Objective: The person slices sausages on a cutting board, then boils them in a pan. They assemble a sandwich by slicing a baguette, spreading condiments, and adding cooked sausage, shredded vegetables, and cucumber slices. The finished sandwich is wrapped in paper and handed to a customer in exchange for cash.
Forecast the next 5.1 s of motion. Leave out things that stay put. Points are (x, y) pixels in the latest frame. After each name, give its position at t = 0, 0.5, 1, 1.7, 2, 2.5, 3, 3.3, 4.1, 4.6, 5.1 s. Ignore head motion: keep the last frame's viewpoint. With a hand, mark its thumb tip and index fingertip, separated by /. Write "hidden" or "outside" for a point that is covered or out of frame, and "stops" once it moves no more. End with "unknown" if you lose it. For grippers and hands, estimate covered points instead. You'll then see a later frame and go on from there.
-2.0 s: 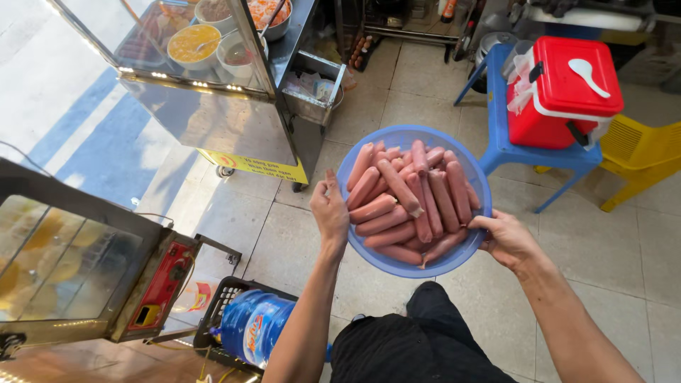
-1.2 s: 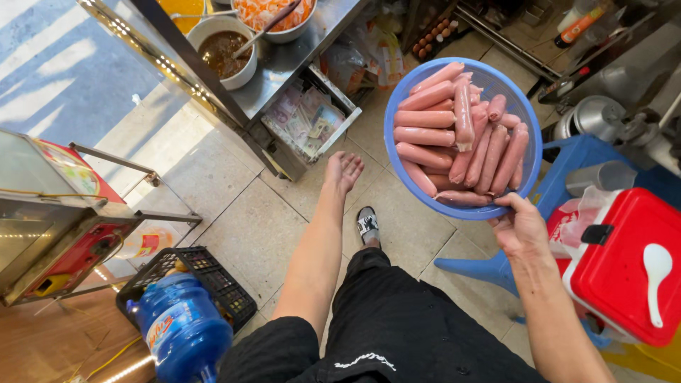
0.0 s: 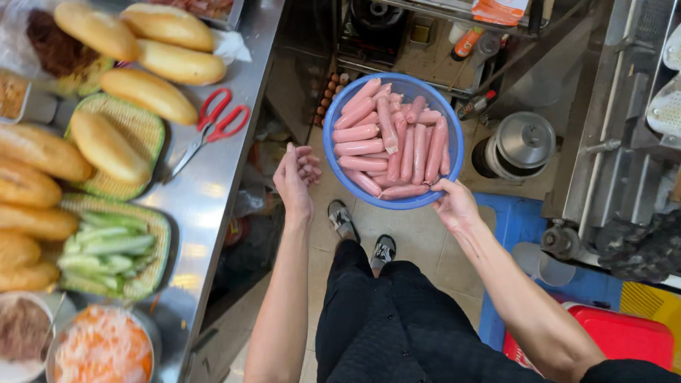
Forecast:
blue plastic basket of sausages: (393, 140) (439, 123) (439, 139) (452, 188) stops
black frying pan: hidden hidden (456, 134) (456, 134) (456, 134) (456, 134) (445, 129) (443, 129) (438, 126) (429, 120) (408, 127)
left hand: (288, 149)/(309, 151) (362, 82)/(374, 97) (394, 116)/(399, 117) (408, 130)/(415, 133) (412, 135)/(417, 138) (400, 134)/(403, 134) (390, 134)/(392, 133) (388, 134)/(390, 133) (388, 136)/(389, 134) (387, 135)/(387, 133) (380, 129)/(381, 127)
right hand: (434, 184)/(433, 167) (450, 154)/(456, 146) (443, 152)/(446, 148) (444, 204)/(448, 202) (448, 214)/(449, 215) (442, 139)/(452, 138) (429, 133)/(441, 131) (423, 138)/(429, 136) (422, 134)/(425, 136) (406, 146)/(409, 148) (397, 169)/(400, 171)

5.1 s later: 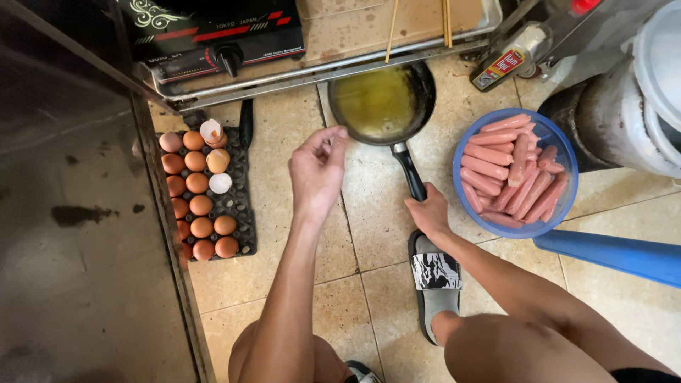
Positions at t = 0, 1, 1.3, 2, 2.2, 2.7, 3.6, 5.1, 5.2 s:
black frying pan: (381, 100) (323, 102) outside outside outside outside outside stops
black stove knob: (228, 60) (228, 60) (228, 60) (228, 60) (228, 60) (228, 60) (223, 70) (209, 74) (209, 74)
left hand: (343, 138)/(342, 132) (181, 178)/(207, 147) (196, 162)/(222, 135) (189, 147)/(213, 130) (196, 145)/(221, 130) (214, 136)/(240, 125) (191, 146)/(220, 136) (232, 148)/(236, 141) (231, 148)/(235, 141)
right hand: (410, 197)/(419, 197) (447, 222)/(451, 208) (394, 132)/(401, 122) (245, 43)/(255, 34) (222, 43)/(235, 39) (190, 26)/(203, 34) (211, 76)/(227, 80) (201, 42)/(197, 58) (208, 43)/(203, 64)

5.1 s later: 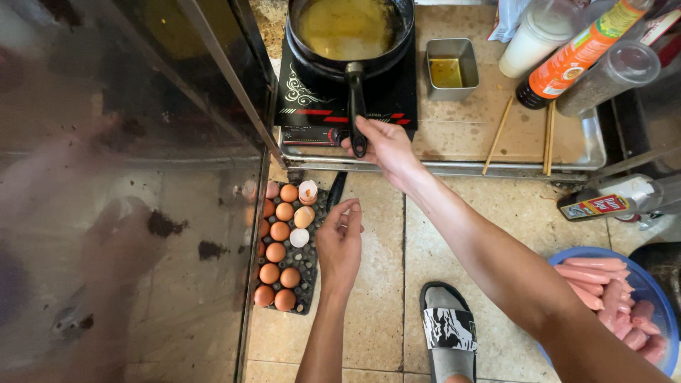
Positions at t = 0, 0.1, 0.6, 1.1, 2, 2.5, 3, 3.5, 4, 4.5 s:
small square metal oil container: (451, 68) (451, 68) (451, 68) (459, 57) outside outside outside (457, 32) (433, 61) (433, 55)
left hand: (357, 209)/(357, 202) (356, 209)/(356, 203) (355, 206)/(353, 200) (350, 201)/(350, 196) (354, 198)/(349, 195) (347, 196)/(342, 192) (355, 197)/(351, 194) (365, 196)/(361, 191) (361, 196)/(359, 191) (369, 195)/(369, 191)
right hand: (359, 117)/(349, 127) (364, 119)/(350, 132) (471, 83)/(472, 82) (494, 53)/(487, 66) outside outside outside (497, 32)/(488, 39) (457, 75)/(453, 68) (454, 74)/(464, 63)

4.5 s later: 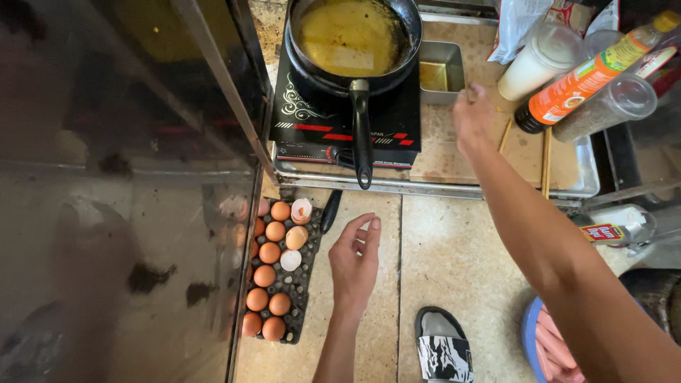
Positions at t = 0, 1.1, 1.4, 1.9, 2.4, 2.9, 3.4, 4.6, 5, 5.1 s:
blue plastic basket of sausages: (562, 343) (562, 343) (590, 360) (522, 283) (517, 277) stops
left hand: (378, 224)/(376, 217) (541, 315)/(543, 299) (508, 311)/(501, 291) (485, 304)/(480, 286) (484, 296)/(466, 262) (473, 288)/(449, 239) (475, 290)/(457, 248) (394, 245)/(385, 224) (431, 269)/(424, 245) (449, 280)/(441, 254)
right hand: (461, 94)/(470, 83) outside outside (564, 347)/(560, 335) (511, 268)/(511, 237) (491, 265)/(493, 235) (504, 264)/(491, 242) unknown

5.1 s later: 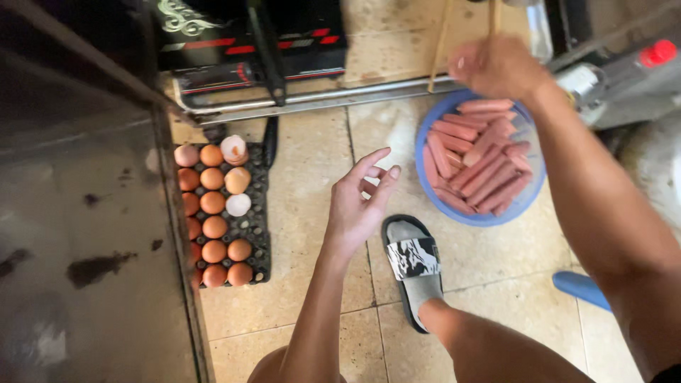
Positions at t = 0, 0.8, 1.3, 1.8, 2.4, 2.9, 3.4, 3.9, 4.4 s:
handful of pink sausages: hidden (457, 129) (455, 132) (450, 137) (418, 20) outside hidden hidden hidden
left hand: (398, 174)/(389, 150) (424, 185)/(414, 165) (420, 185)/(410, 166) (417, 185)/(407, 166) (400, 183)/(391, 165) (345, 166)/(341, 155) (383, 176)/(378, 162) (445, 203)/(438, 187) (441, 199)/(434, 183)
right hand: (454, 74)/(457, 64) (451, 148)/(450, 112) (448, 153)/(448, 125) (448, 162)/(443, 124) (418, 54)/(421, 13) outside (415, 3)/(431, 18) (449, 157)/(456, 151) (449, 175)/(494, 135)

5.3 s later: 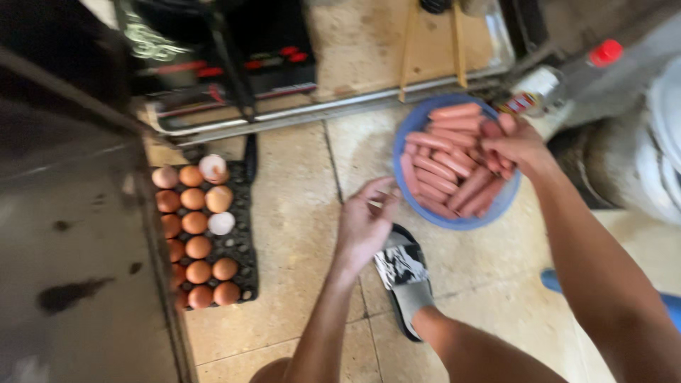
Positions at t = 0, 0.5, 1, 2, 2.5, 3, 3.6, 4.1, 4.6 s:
handful of pink sausages: (498, 143) outside hidden hidden hidden hidden hidden hidden hidden
left hand: (398, 192)/(394, 178) (353, 176)/(346, 164) (309, 168)/(302, 157) (166, 170)/(68, 100) unknown
right hand: (482, 142)/(495, 130) outside unknown

